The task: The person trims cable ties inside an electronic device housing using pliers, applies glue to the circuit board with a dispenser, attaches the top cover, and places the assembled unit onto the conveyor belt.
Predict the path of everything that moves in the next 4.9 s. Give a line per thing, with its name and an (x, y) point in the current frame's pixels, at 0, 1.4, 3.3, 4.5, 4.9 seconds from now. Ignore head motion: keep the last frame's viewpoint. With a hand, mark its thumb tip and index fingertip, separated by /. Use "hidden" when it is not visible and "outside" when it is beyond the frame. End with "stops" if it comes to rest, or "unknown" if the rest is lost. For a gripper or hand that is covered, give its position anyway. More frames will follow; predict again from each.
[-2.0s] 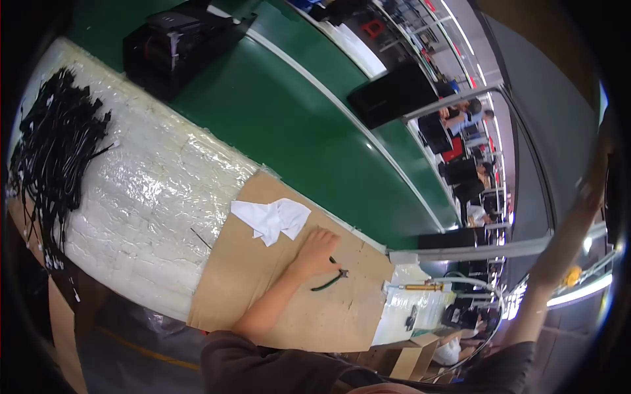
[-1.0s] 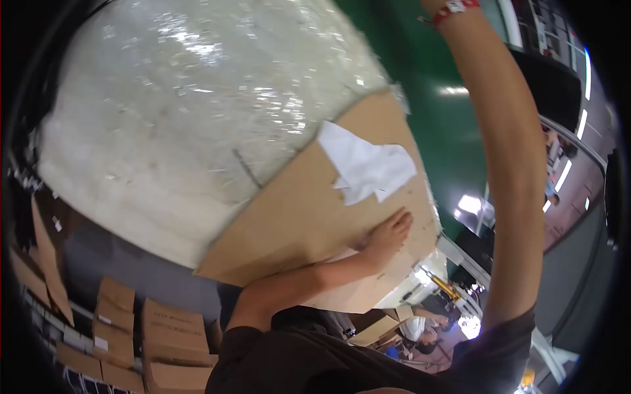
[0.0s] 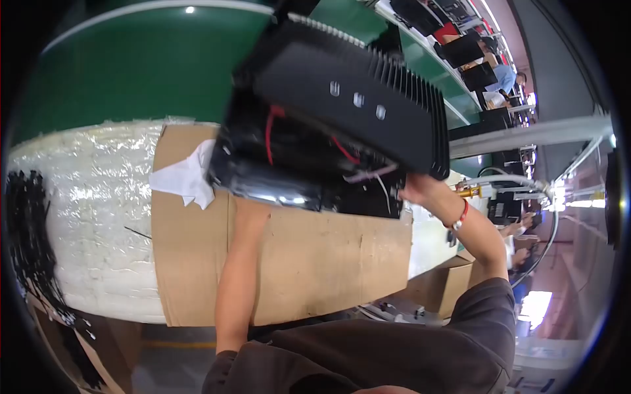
black device housing with heat sinks: (311, 148) (346, 255) stops
black top cover with circuit board: (355, 98) (358, 270) (358, 270) (355, 333) (342, 316)
green-handled cutting pliers: hidden (336, 306) hidden (236, 301) (236, 301)
gold glue dispenser with blue tip: (471, 192) (471, 192) (471, 192) (471, 192) (456, 196)
left hand: (279, 164)/(268, 143) (334, 339)/(330, 300) unknown
right hand: (416, 138)/(380, 137) (367, 296)/(381, 287) unknown

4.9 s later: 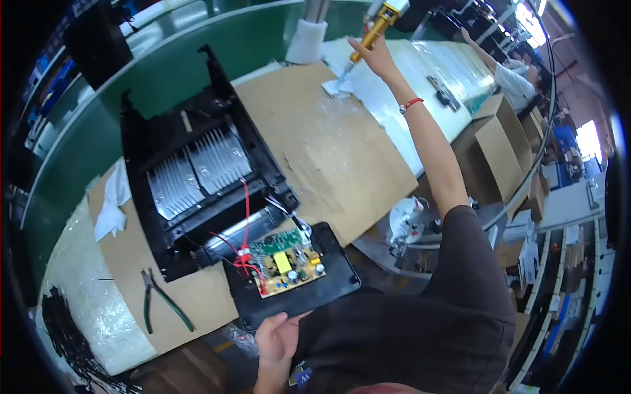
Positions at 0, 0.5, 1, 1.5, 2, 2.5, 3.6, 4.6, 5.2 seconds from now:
black top cover with circuit board: (291, 274) (285, 273) (280, 281) (280, 286) (280, 284) (280, 279) (293, 266) (279, 275) (266, 267)
gold glue dispenser with blue tip: (372, 37) (381, 38) (386, 143) (368, 143) (366, 145) (368, 153) (380, 170) (357, 135) (315, 128)
left hand: (279, 315)/(278, 280) (284, 322)/(270, 291) (287, 329)/(284, 347) (287, 338)/(291, 323) (286, 337)/(287, 333) (280, 331)/(285, 336) (270, 311)/(270, 290) (291, 329)/(286, 309) (295, 315)/(292, 309)
right hand: (354, 42)/(369, 30) (381, 18)/(382, 14) (349, 139)/(367, 81) (333, 146)/(350, 87) (333, 149)/(352, 92) (332, 155)/(356, 95) (342, 167)/(362, 106) (336, 120)/(341, 93) (268, 99)/(308, 63)

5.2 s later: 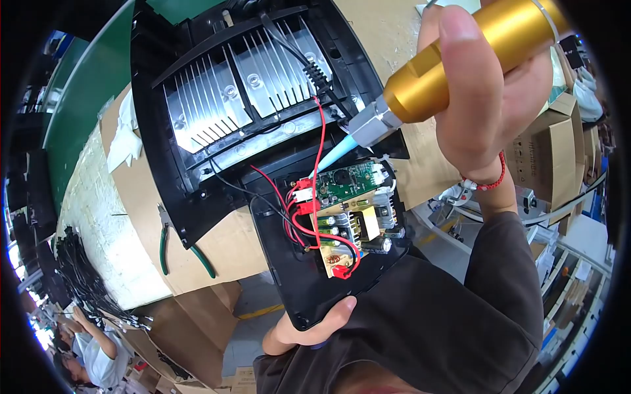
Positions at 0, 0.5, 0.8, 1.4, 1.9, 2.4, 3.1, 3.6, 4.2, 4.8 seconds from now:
black device housing with heat sinks: (251, 103) (251, 103) (251, 103) (251, 103) (251, 103) (251, 103) (251, 103) (251, 103) (251, 103) (258, 76)
black top cover with circuit board: (330, 236) (332, 235) (331, 234) (330, 234) (344, 235) (352, 247) (358, 242) (338, 239) (326, 248) (304, 198)
gold glue dispenser with blue tip: (463, 61) (466, 69) (466, 73) (475, 87) (501, 92) (510, 220) (512, 206) (512, 9) outside outside
left hand: (350, 298)/(349, 291) (349, 298)/(350, 294) (351, 295)/(353, 285) (351, 296)/(353, 290) (350, 291)/(351, 272) (351, 296)/(367, 280) (353, 293)/(364, 281) (315, 262)/(276, 270) (289, 290)/(279, 266) (244, 223)/(187, 159)
right hand: outside outside (449, 3)/outside (476, 30)/outside (511, 78)/(517, 5) (510, 256)/(574, 117) (517, 239)/(571, 106) unknown

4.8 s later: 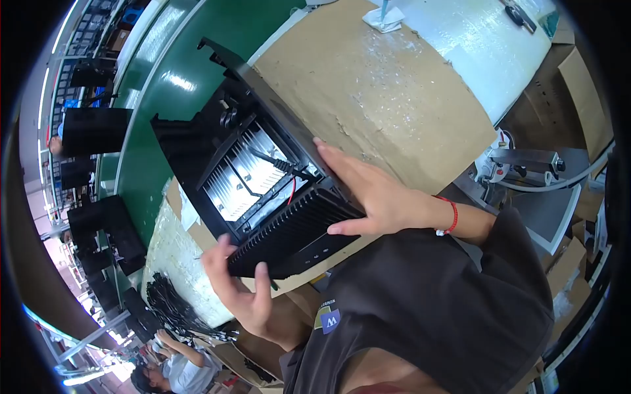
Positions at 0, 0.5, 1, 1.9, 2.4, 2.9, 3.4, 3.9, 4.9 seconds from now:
black device housing with heat sinks: (251, 167) (232, 192) (150, 117) (165, 102) (161, 95) (157, 54) (148, 50) (202, 4) (202, 4)
black top cover with circuit board: (296, 236) (261, 272) (56, 120) (69, 98) (69, 93) (84, 58) (76, 54) (97, 6) (97, 6)
left hand: (261, 258)/(224, 237) (226, 301)/(192, 281) (30, 183)/(56, 162) unknown
right hand: (334, 230)/(321, 147) (316, 249)/(289, 186) (87, 129)/(28, 129) (150, 91)/(137, 13) (152, 102)/(119, 21) (148, 67)/(118, 20) (311, 80)/(316, 71) outside outside

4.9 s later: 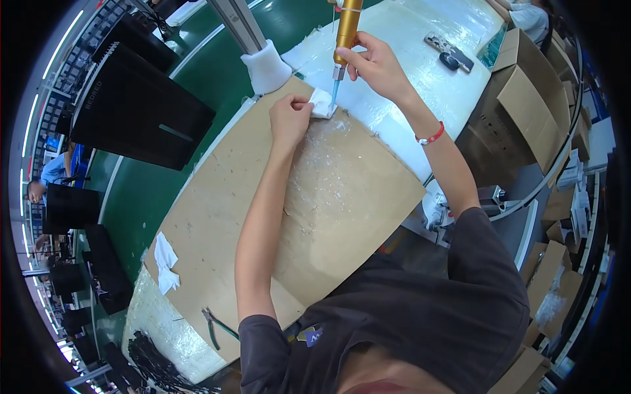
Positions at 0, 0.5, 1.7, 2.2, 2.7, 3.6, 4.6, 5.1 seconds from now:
black device housing with heat sinks: (108, 273) (108, 273) (108, 273) (108, 273) (108, 273) (125, 237) (218, 256) (218, 256)
black top cover with circuit board: hidden hidden hidden hidden hidden (89, 241) (180, 232) (180, 232)
green-handled cutting pliers: (216, 326) (216, 326) (216, 326) (216, 326) (216, 326) (216, 326) (216, 326) (233, 328)
gold glue dispenser with blue tip: (347, 30) (333, 39) (331, 47) (332, 50) (336, 47) (321, 59) stops
small folded white tissue: (321, 103) (325, 115) (322, 120) (323, 117) (326, 118) (321, 121) stops
left hand: (311, 106)/(306, 105) (317, 120)/(312, 115) (271, 256)/(266, 251) (327, 130)/(308, 111) (323, 138)/(308, 116) (107, 277)/(97, 278) (230, 332)/(207, 338) (245, 320)/(229, 316)
right hand: (339, 51)/(337, 47) (326, 68)/(328, 63) (317, 95)/(323, 87) (317, 89)/(321, 87) (325, 90)/(326, 87) (105, 222)/(106, 227) (242, 233)/(229, 216) (255, 237)/(249, 243)

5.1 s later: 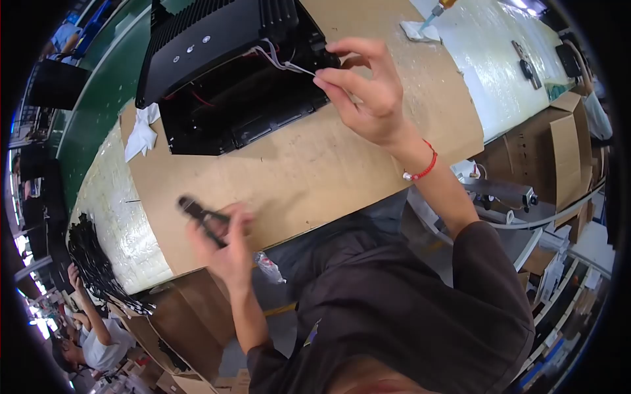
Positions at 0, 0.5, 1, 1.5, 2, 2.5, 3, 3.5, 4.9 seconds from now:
black top cover with circuit board: (212, 44) (212, 44) (212, 44) (212, 44) (214, 38) (209, 58) (315, 165) (314, 157) (313, 192)
green-handled cutting pliers: (207, 222) (292, 127) (295, 116) (224, 218) (192, 218) stops
gold glue dispenser with blue tip: (446, 4) (446, 4) (446, 4) (446, 4) (446, 4) (446, 4) (446, 4) outside (374, 6)
left hand: (231, 214)/(210, 202) (283, 138)/(299, 122) (295, 124)/(309, 128) (219, 238)/(235, 224) (170, 237)/(160, 227) (265, 217)/(274, 184) (278, 208)/(304, 170) (295, 196)/(299, 160) (291, 221)/(283, 179)
right hand: (325, 79)/(322, 76) (328, 83)/(328, 79) (335, 92)/(336, 89) (94, 225)/(94, 207) (179, 7)/outside (190, 10)/outside (461, 15)/(479, 16) outside (380, 4)/outside

